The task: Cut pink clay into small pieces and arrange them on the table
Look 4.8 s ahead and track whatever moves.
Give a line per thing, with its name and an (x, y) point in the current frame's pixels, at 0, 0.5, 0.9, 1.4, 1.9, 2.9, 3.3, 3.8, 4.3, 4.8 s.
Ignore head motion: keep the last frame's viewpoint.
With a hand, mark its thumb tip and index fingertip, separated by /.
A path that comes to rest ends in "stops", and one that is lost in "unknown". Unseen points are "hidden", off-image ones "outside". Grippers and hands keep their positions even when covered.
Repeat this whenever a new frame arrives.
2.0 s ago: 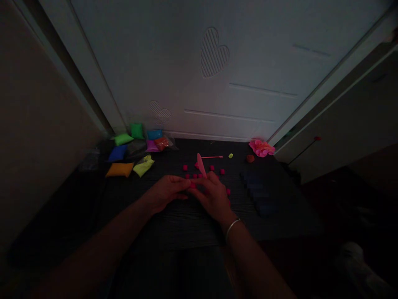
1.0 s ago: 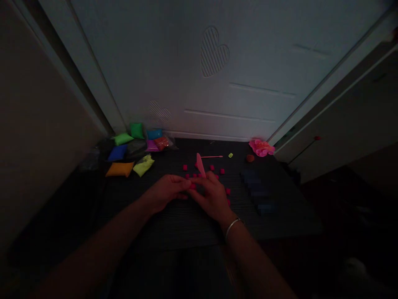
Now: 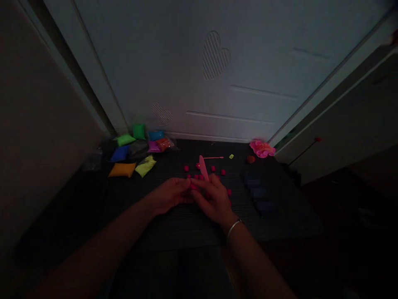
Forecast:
pink plastic clay knife: (204, 169) (204, 168) (242, 163) (241, 170) (188, 208) (179, 213) stops
small pink clay piece: (188, 177) (188, 177) (188, 177) (188, 177) (188, 177) (188, 177) (188, 177) (189, 177) (190, 186) (191, 191)
small pink clay piece: (192, 187) (192, 188) (195, 189) (195, 189) (195, 189) (195, 189) (195, 189) (195, 189) (195, 190) (197, 193)
small pink clay piece: (194, 188) (194, 189) (231, 178) stops
left hand: (192, 181)/(197, 188) (193, 184)/(196, 188) (182, 166)/(187, 169) (176, 164)/(181, 165) (167, 158)/(170, 158) (174, 161)/(175, 160) (177, 163)/(179, 162) (189, 183)/(190, 172) (191, 192)/(192, 186) (190, 197)/(194, 188)
right hand: (195, 192)/(191, 181) (190, 192)/(190, 184) (229, 179)/(229, 174) (230, 182)/(232, 178) (192, 212)/(190, 206) (208, 199)/(211, 198) (202, 195)/(206, 195) (197, 195)/(196, 185) (196, 194)/(196, 190) (217, 195)/(216, 189)

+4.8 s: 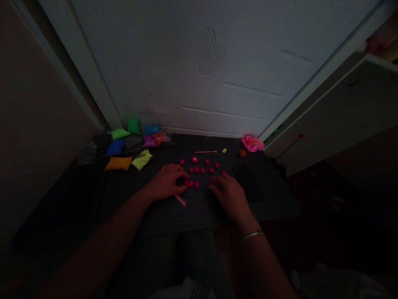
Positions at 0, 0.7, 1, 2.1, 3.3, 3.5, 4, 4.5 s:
small pink clay piece: hidden (213, 183) (202, 184) stops
small pink clay piece: hidden hidden hidden (214, 188) (206, 184) stops
small pink clay piece: hidden hidden hidden hidden (220, 181) (219, 182) (211, 184) (210, 185)
left hand: (186, 188)/(189, 180) (192, 189)/(193, 182) (194, 188)/(194, 183) (192, 189)/(194, 182) (191, 189)/(190, 177) (188, 189)/(189, 180) (189, 188)/(189, 182) (182, 166)/(183, 160)
right hand: (210, 186)/(210, 180) (214, 186)/(214, 180) (203, 187)/(202, 183) (214, 190)/(212, 182) (222, 186)/(218, 178) (221, 185)/(217, 181) (215, 186)/(208, 180) (216, 173)/(211, 167)

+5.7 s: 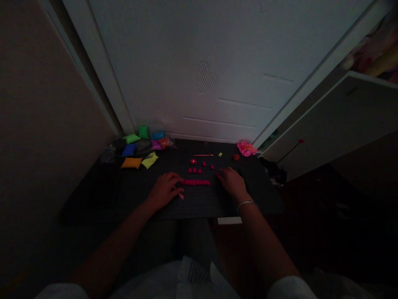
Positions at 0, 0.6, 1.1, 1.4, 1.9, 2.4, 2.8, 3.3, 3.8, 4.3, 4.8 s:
pink plastic clay knife: (180, 195) (163, 185) (151, 178) stops
small pink clay piece: (183, 181) (183, 181) (183, 181) (183, 181) (184, 179) (182, 178) (180, 176) stops
small pink clay piece: (201, 183) (201, 183) (201, 183) (201, 183) (201, 181) (209, 178) stops
small pink clay piece: (205, 183) (205, 183) (205, 183) (205, 183) (205, 180) (207, 180) (209, 179) stops
small pink clay piece: (218, 174) (215, 185) (211, 203) (212, 202) (212, 202) (212, 202) (212, 202) (211, 202) (209, 205) hidden hidden
left hand: (182, 189)/(183, 181) (169, 188)/(170, 188) (181, 195)/(185, 192) (181, 188)/(184, 181) (186, 182)/(186, 177) (182, 180)/(184, 172) (185, 178)/(185, 173) (175, 187)/(177, 181) stops
right hand: (219, 176)/(218, 172) (216, 186)/(217, 186) (210, 202)/(212, 206) (211, 195)/(213, 188) (204, 181)/(202, 179) (211, 179)/(210, 178) (208, 178)/(208, 176) (210, 203)/(211, 202) (209, 209)/(208, 210) (198, 219)/(202, 204) (190, 223)/(202, 203)

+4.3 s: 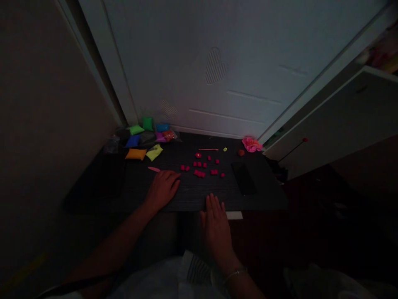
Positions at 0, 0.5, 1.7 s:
right hand: (202, 212)/(206, 197) (194, 215)/(206, 196) (191, 214)/(205, 193)

